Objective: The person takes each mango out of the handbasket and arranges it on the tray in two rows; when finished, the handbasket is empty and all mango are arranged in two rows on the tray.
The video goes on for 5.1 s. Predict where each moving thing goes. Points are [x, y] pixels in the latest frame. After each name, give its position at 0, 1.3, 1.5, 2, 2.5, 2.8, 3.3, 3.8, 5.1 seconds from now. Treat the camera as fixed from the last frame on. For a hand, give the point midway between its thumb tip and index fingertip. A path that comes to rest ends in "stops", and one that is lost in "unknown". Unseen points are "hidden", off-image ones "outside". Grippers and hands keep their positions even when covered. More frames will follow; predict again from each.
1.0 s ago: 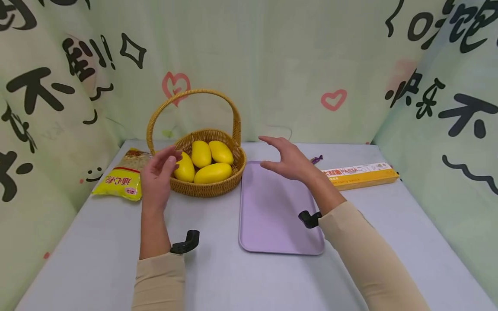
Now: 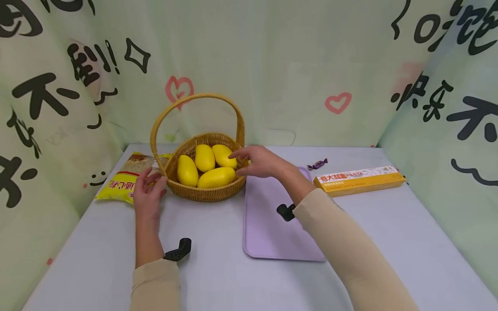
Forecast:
yellow mango: [216, 178] [210, 179] [209, 178] [208, 179] [206, 173] [208, 165] [225, 158] [247, 162] [264, 181]
right hand: [240, 165] [220, 176] [219, 177] [219, 179] [215, 172] [216, 164] [231, 156] [253, 157] [264, 174]

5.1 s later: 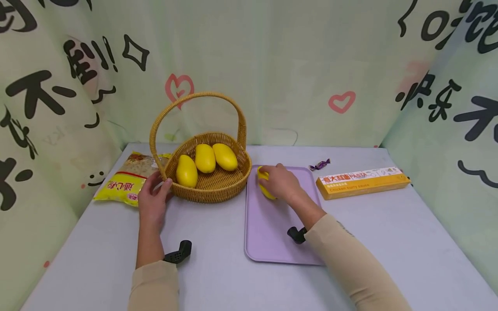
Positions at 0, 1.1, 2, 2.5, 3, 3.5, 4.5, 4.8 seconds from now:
yellow mango: [266, 183] [260, 183] [260, 176] stops
right hand: [265, 174] [261, 178] [256, 159] [241, 150] [231, 150] [227, 151] [229, 153] [227, 155]

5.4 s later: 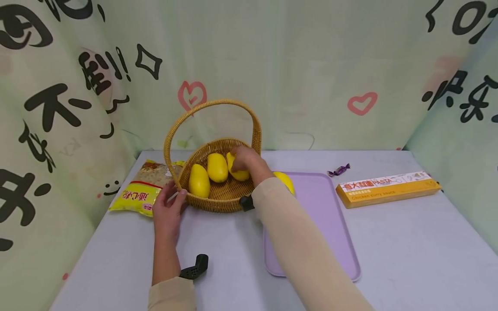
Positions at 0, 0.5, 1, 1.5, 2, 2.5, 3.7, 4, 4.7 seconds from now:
yellow mango: [237, 168] [238, 159] [237, 157] [244, 157] [262, 158] [288, 161] [315, 191] stops
right hand: [239, 161] [241, 152] [242, 154] [250, 155] [267, 157] [292, 160] [317, 187] [315, 187] [313, 177]

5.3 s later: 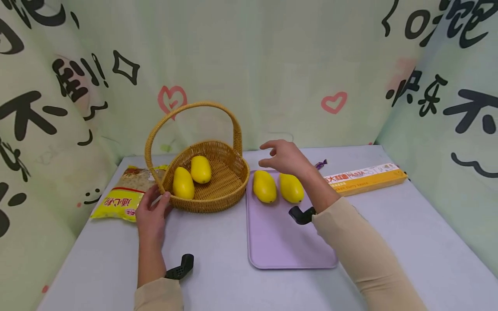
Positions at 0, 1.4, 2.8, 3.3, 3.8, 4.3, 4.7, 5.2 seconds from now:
yellow mango: [201, 169] [201, 169] [201, 170] [200, 159] [203, 158] [217, 157] [233, 159] [252, 174]
right hand: [267, 157] [217, 156] [204, 166] [204, 153] [206, 153] [219, 154] [236, 156] [254, 173]

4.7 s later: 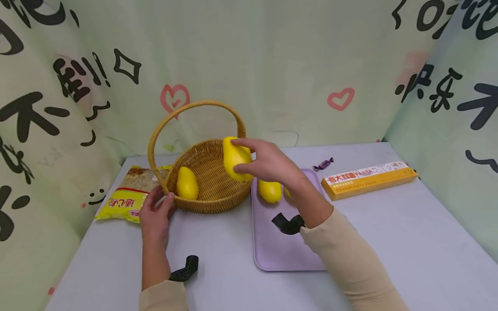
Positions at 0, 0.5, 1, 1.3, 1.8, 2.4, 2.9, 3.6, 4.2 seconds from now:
yellow mango: [237, 159] [257, 174] [269, 199] [273, 213] [270, 231] stops
right hand: [240, 155] [259, 173] [270, 196] [273, 208] [275, 223] [276, 222] [275, 226] [278, 224] [269, 201]

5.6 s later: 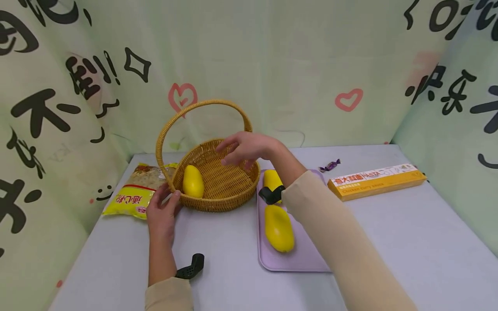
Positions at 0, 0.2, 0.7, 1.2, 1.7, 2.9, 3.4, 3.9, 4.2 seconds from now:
yellow mango: [193, 182] [193, 182] [193, 182] [193, 182] [193, 182] [202, 176] [212, 171] [231, 171] [241, 172]
right hand: [226, 158] [224, 156] [216, 155] [207, 157] [199, 166] [196, 170] [206, 165] [223, 163] [234, 162]

